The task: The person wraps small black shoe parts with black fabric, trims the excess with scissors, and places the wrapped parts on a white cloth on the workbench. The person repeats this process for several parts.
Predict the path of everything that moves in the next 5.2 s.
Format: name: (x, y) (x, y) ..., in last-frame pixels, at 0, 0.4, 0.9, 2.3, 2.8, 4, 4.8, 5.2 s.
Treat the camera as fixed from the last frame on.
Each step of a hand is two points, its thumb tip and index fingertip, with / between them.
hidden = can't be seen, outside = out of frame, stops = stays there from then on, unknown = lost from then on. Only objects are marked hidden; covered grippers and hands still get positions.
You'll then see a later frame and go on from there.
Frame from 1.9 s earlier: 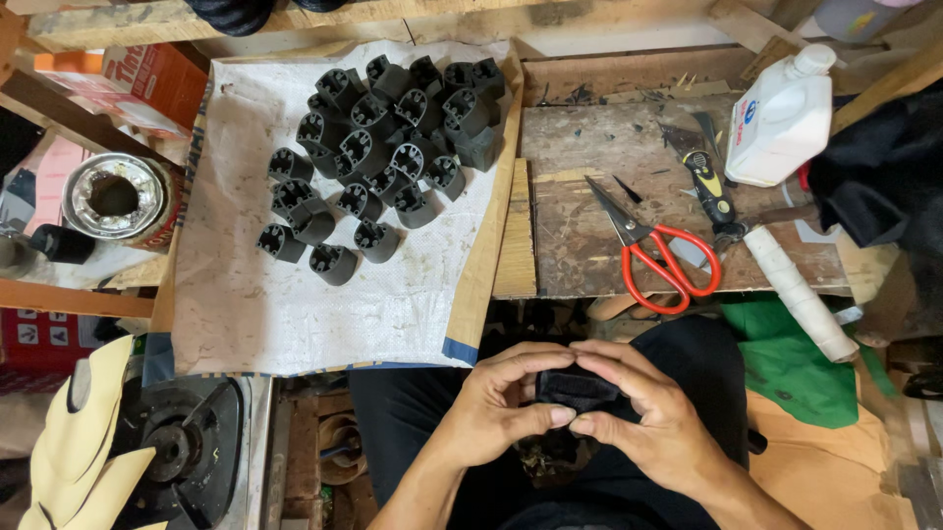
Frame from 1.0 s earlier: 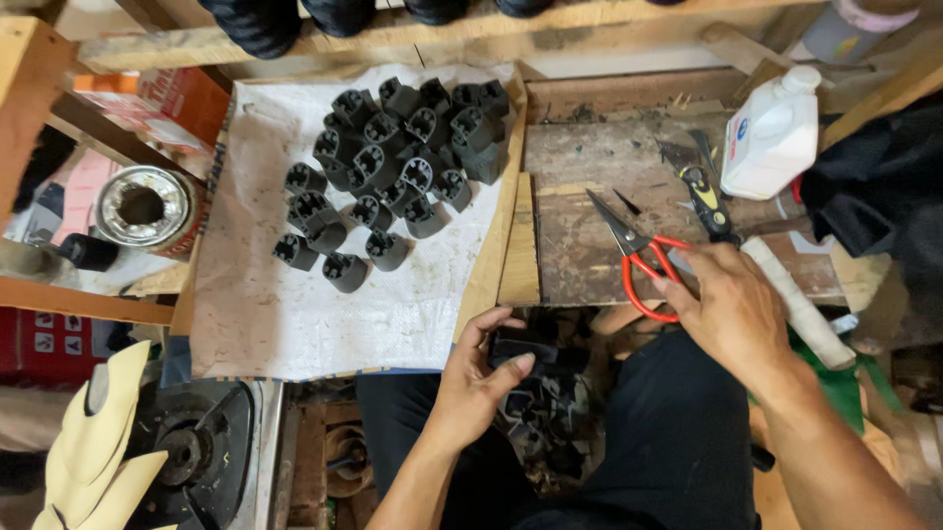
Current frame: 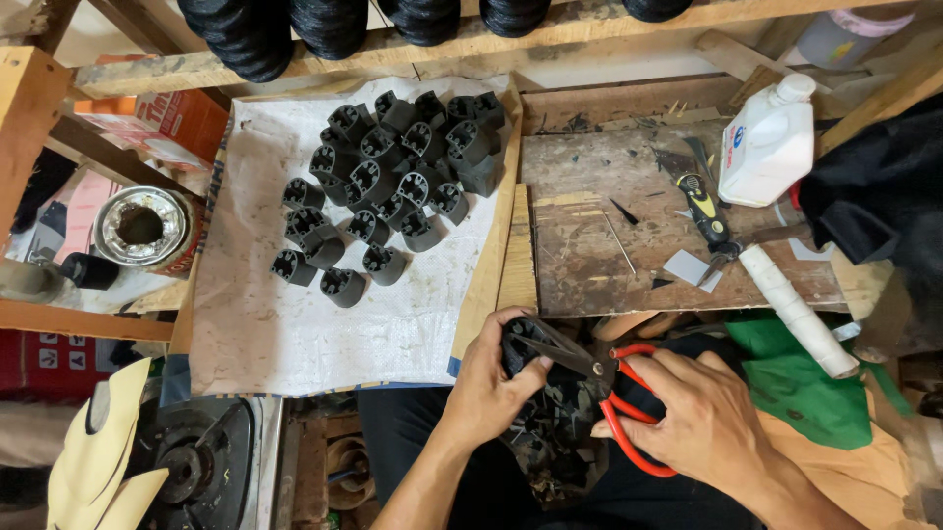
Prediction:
black fabric-wrapped shoe heel: (525, 347) (526, 351) (523, 346) (535, 378) (564, 368) (513, 333) (528, 351) (530, 352)
red-handled scissors: (607, 380) (608, 389) (611, 397) (635, 244) (645, 252) (624, 385) (608, 384) (611, 390)
left hand: (547, 360)/(532, 316) (550, 366)/(532, 319) (555, 370)/(528, 315) (521, 356)/(536, 325) (580, 405)/(557, 339) (514, 350)/(513, 302) (537, 374)/(530, 320) (535, 377)/(534, 324)
right hand: (603, 431)/(621, 357) (615, 432)/(627, 379) (600, 445)/(624, 368) (626, 288)/(645, 254) (603, 362)/(583, 351) (611, 422)/(642, 413) (604, 431)/(620, 362) (607, 434)/(625, 383)

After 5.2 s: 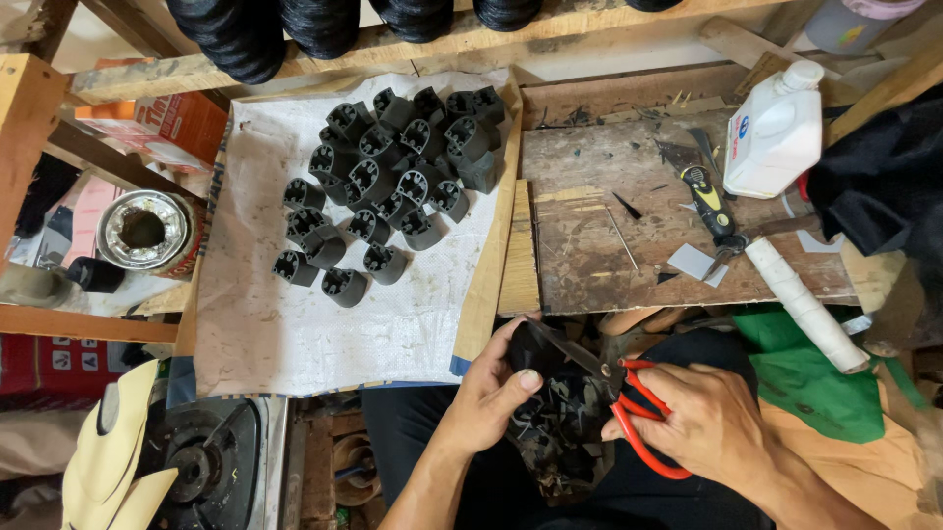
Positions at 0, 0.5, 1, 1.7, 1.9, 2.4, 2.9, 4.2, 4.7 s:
black fabric-wrapped shoe heel: (533, 349) (521, 325) (533, 341) (521, 323) (522, 334) (556, 384) (566, 389) (559, 374) (567, 376)
red-handled scissors: (614, 387) (622, 385) (611, 385) (652, 269) (656, 249) stops
left hand: (538, 374)/(537, 321) (529, 346)/(513, 294) (552, 361)/(531, 307) (490, 323)/(517, 298) (489, 323)/(531, 306) (514, 350)/(559, 306) (533, 355)/(577, 326) (505, 353)/(546, 311) (526, 366)/(553, 320)
right hand: (611, 430)/(630, 379) (605, 438)/(627, 368) (601, 433)/(621, 372) (652, 290)/(685, 292) (653, 275)/(695, 277) (580, 363)/(548, 363) (581, 379)/(564, 361) (566, 425)/(549, 337) (578, 387)/(555, 340)

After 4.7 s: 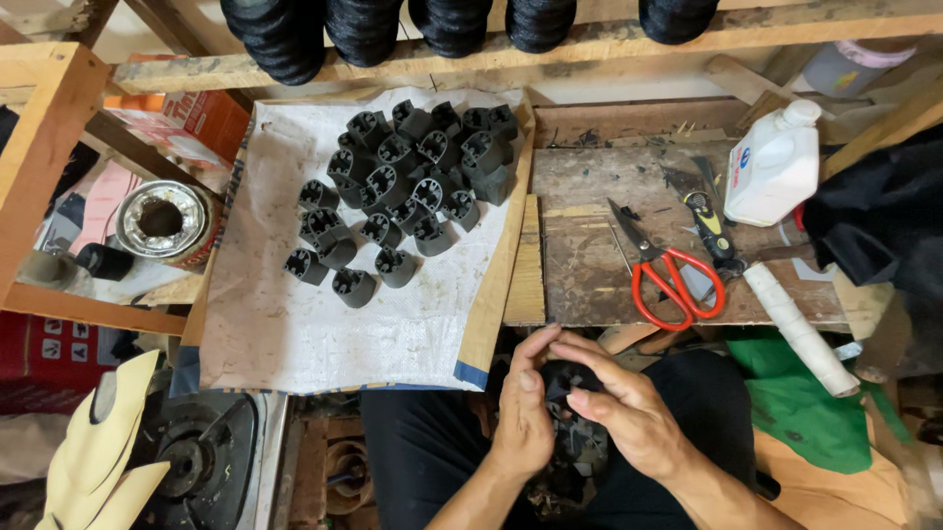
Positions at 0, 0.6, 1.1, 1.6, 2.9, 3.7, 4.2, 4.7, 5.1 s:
black fabric-wrapped shoe heel: (567, 387) (571, 403) (575, 398) (587, 374) (574, 368) (575, 385) (567, 373) (573, 377) (740, 416)
left hand: (530, 374)/(556, 332) (555, 379)/(573, 348) (556, 381)/(574, 352) (592, 441)/(565, 346) (559, 373)/(566, 335) (594, 408)/(570, 340) (593, 404)/(565, 343) (586, 400)/(566, 333) (536, 409)/(537, 354)
right hand: (578, 399)/(556, 352) (568, 436)/(567, 365) (569, 417)/(577, 360) (580, 379)/(580, 339) (581, 395)/(586, 354) (590, 366)/(586, 368) (593, 378)/(579, 363) (597, 366)/(582, 377) (755, 416)/(749, 386)

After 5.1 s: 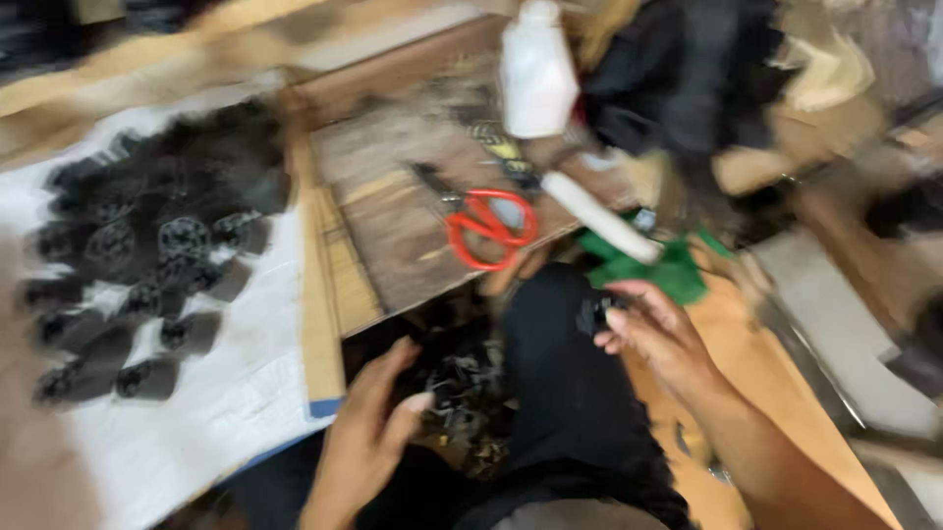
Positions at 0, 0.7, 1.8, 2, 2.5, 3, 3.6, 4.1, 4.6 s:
pile of black fabric pieces: (685, 77) (685, 77) (685, 77) (685, 77) (685, 77) (673, 65) (681, 100) (675, 99) (661, 122)
bare dark plastic shoe heel: (192, 331) hidden (231, 274) (240, 271) (236, 249) (234, 269) stops
left hand: (420, 399)/(402, 345) (256, 259)/(220, 226) (238, 298)/(218, 265) (249, 290)/(228, 263) (290, 288)/(267, 255) (388, 305)/(381, 272) (448, 285)/(445, 247) (458, 300)/(460, 264) (456, 275)/(463, 237)
right hand: (606, 309)/(596, 282) (645, 316)/(662, 305) (615, 151)/(633, 134) (684, 100)/(723, 75) (728, 48)/(754, 23) (652, 85)/(645, 74) outside (606, 75)/(613, 38) unknown

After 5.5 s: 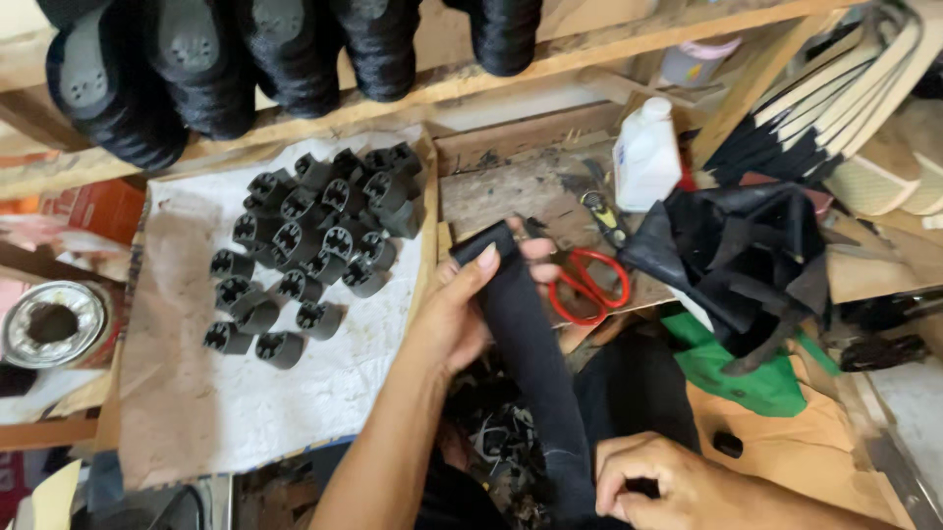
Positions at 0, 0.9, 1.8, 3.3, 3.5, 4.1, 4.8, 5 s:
red-handled scissors: (572, 272) (577, 280) (586, 399) stops
black fabric strip: (533, 353) (457, 342) (489, 347) (507, 381) (506, 382) (498, 397) (506, 388) (505, 398)
left hand: (480, 251)/(525, 230) (468, 341)/(483, 342) (501, 356)/(513, 359) (521, 401)/(538, 400) (516, 400)/(536, 399) (509, 378)/(523, 393) (509, 376)/(525, 386) (513, 383)/(529, 392)
right hand: (613, 516)/(614, 517) (600, 308)/(593, 284) (607, 412)/(594, 421) (594, 433)/(582, 434) (590, 437)/(582, 428) (593, 427)/(591, 425) (585, 429)/(576, 408) (590, 433)/(584, 416)

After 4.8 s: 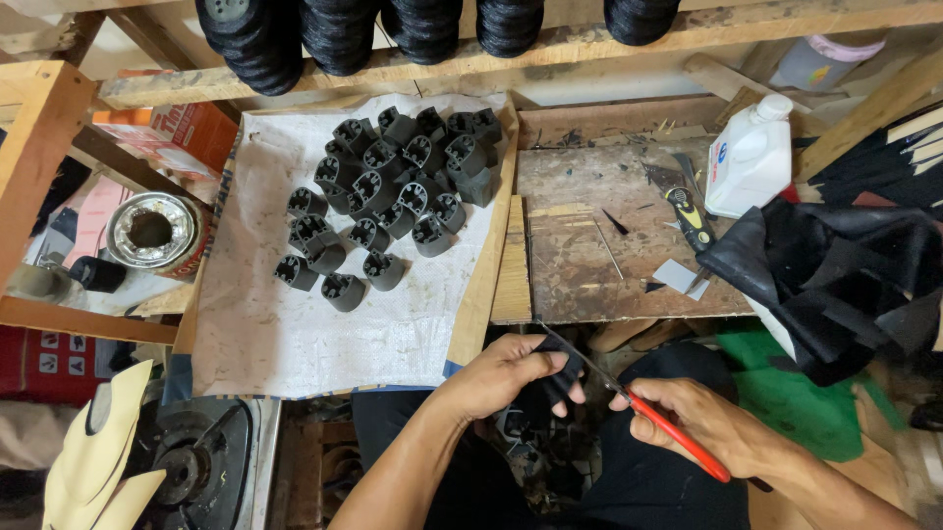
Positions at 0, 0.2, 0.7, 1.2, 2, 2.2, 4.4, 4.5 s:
red-handled scissors: (634, 400) (634, 402) (634, 407) (633, 402) (623, 240) (633, 242) stops
black fabric strip: (554, 371) (551, 381) (549, 387) (550, 386) (574, 365) (591, 354) (793, 332) hidden
left hand: (560, 360)/(574, 373) (562, 368)/(576, 380) (558, 367)/(575, 388) (560, 371)/(575, 391) (580, 346)/(603, 330) (587, 323)/(603, 289) outside/(793, 438) (658, 412)/(682, 311)
right hand: (627, 427)/(618, 406) (632, 433)/(624, 415) (630, 438)/(628, 428) (628, 428)/(633, 430) (631, 254)/(645, 230) (599, 400)/(588, 366) (787, 331)/(788, 307) (767, 365)/(767, 339)

